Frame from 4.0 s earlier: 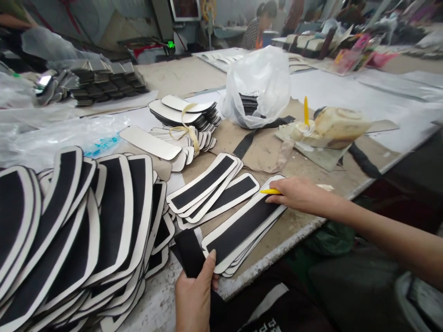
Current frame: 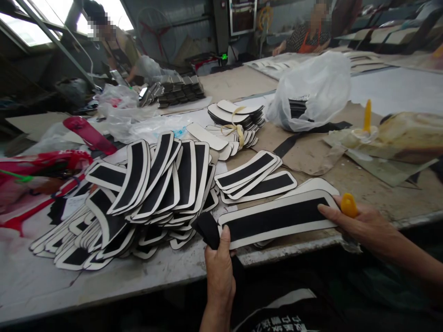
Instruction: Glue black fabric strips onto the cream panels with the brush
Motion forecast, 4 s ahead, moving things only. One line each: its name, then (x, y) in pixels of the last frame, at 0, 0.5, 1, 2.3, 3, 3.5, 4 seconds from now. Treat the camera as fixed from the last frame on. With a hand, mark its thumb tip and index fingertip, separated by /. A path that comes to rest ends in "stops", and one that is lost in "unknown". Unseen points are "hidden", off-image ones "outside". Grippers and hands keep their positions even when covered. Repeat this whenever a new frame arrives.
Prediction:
yellow-handled glue brush: (349, 210) (348, 214) hidden (341, 216) (343, 228) (311, 183) (350, 187)
bunch of black fabric strips: (209, 231) (210, 227) (213, 224) (215, 234) (214, 226) (127, 237) (136, 240)
cream panel with black strip: (278, 219) (278, 221) (277, 226) (272, 229) (280, 227) (227, 211) (139, 180)
left hand: (226, 226)/(224, 223) (227, 224)/(225, 221) (228, 222)/(225, 218) (233, 228)/(227, 233) (231, 224)/(229, 222) (155, 227)/(154, 228) (211, 236)/(207, 249)

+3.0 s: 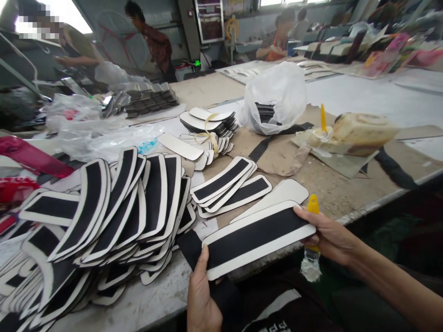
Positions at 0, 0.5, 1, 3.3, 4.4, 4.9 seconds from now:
yellow-handled glue brush: (313, 231) (277, 193) (312, 192) (308, 217) (281, 225) (309, 213)
bunch of black fabric strips: (190, 249) (65, 298) (86, 293) (224, 240) (220, 241) (217, 243)
cream panel with black strip: (258, 238) (210, 227) (79, 216) stops
left hand: (208, 244)/(208, 240) (105, 275)/(109, 272) (186, 264)/(184, 276) (237, 246)/(234, 245) (238, 245)/(235, 250) (236, 247)/(234, 261)
right hand: (293, 210)/(302, 222) (255, 183)/(259, 203) (315, 170)/(290, 187) (297, 213)/(288, 204) (272, 222)/(267, 222) (296, 213)/(290, 210)

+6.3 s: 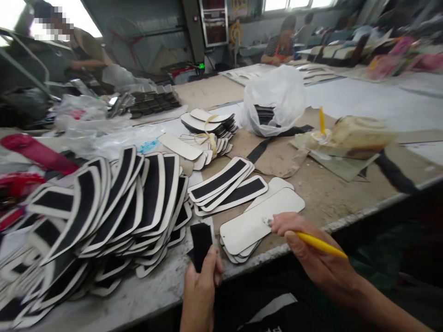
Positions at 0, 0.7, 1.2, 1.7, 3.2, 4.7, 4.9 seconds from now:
yellow-handled glue brush: (310, 240) (281, 236) (273, 227) (232, 229) (292, 200) (278, 197) (292, 188)
bunch of black fabric strips: (201, 245) (230, 274) (197, 255) (207, 238) (206, 240) (203, 241) (200, 241)
cream panel: (262, 219) (262, 219) (262, 219) (262, 219) (262, 219) (248, 220) (250, 219)
black fabric strip: hidden (255, 252) (276, 244) (260, 236) (257, 226) (249, 226) (251, 224)
left hand: (215, 246)/(219, 258) (256, 276)/(263, 288) (218, 254)/(216, 256) (224, 241)/(221, 244) (225, 241)/(218, 251) stops
right hand: (284, 238)/(275, 237) (260, 228)/(262, 234) (265, 235)/(278, 242) (235, 236)/(237, 235) (283, 205)/(291, 209) (275, 202)/(280, 197) (284, 191)/(292, 191)

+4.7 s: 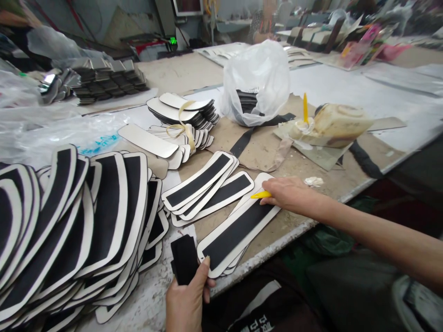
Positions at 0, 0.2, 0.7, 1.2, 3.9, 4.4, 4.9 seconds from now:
yellow-handled glue brush: (266, 195) (281, 185) (305, 198) (309, 210) (341, 106) (324, 111) (351, 135)
bunch of black fabric strips: (185, 259) (180, 260) (170, 275) (168, 285) hidden hidden (185, 255)
cream panel: (237, 231) (239, 232) (245, 248) (245, 257) hidden hidden outside
black fabric strip: (237, 231) (239, 229) (243, 237) (247, 240) hidden hidden outside
left hand: (211, 254)/(204, 266) (208, 254)/(203, 268) (203, 271)/(196, 294) (186, 278)/(193, 282) unknown
right hand: (263, 201)/(269, 194) (273, 189)/(280, 187) (284, 200)/(301, 212) (283, 212)/(304, 224) (331, 106)/(331, 108) (314, 115)/(313, 116) (338, 132)/(335, 136)

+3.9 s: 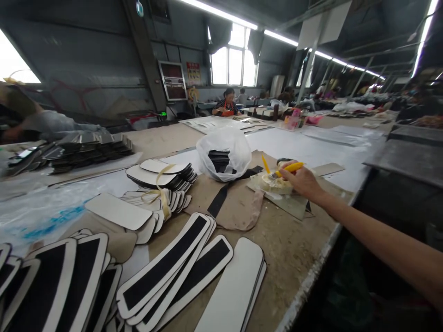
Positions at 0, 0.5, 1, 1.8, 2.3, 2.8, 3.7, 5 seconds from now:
yellow-handled glue brush: (287, 170) (278, 171) (300, 194) outside (254, 294) (266, 282) (268, 319) (270, 273)
right hand: (280, 170)/(282, 170) (272, 175)/(272, 175) (290, 192)/(291, 194) outside (243, 295)/(246, 292) (258, 283)/(250, 279) (264, 327)/(246, 324) (263, 277)/(259, 272)

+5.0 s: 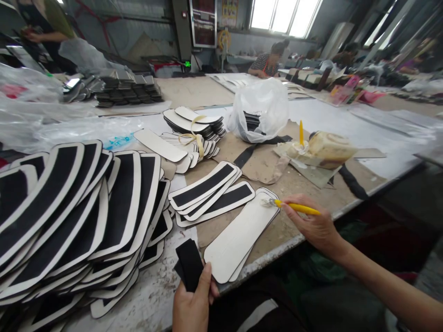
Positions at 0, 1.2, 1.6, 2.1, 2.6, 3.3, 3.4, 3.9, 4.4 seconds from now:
yellow-handled glue brush: (292, 207) (282, 266) (275, 272) (253, 280) (265, 260) (234, 236) (226, 237) (214, 240) (214, 240)
bunch of black fabric strips: (190, 264) (191, 263) (187, 265) (200, 301) (228, 301) (187, 268) (189, 266) (188, 264) (189, 261)
black fabric strip: hidden hidden hidden hidden (250, 280) (249, 259) (246, 259) (248, 256) (248, 254)
left hand: (212, 261)/(210, 271) (213, 261)/(212, 271) (210, 260)/(209, 273) (222, 301)/(232, 308) (253, 300)/(257, 295) (212, 264)/(206, 265) (212, 263)/(206, 266) (209, 261)/(206, 265) (209, 261)/(207, 267)
right hand: (285, 208)/(282, 205) (270, 273)/(259, 266) (269, 281)/(261, 279) (237, 296)/(237, 291) (248, 245)/(249, 252) (227, 247)/(235, 250) (220, 250)/(226, 251) (212, 246)/(218, 245) (213, 244)/(220, 243)

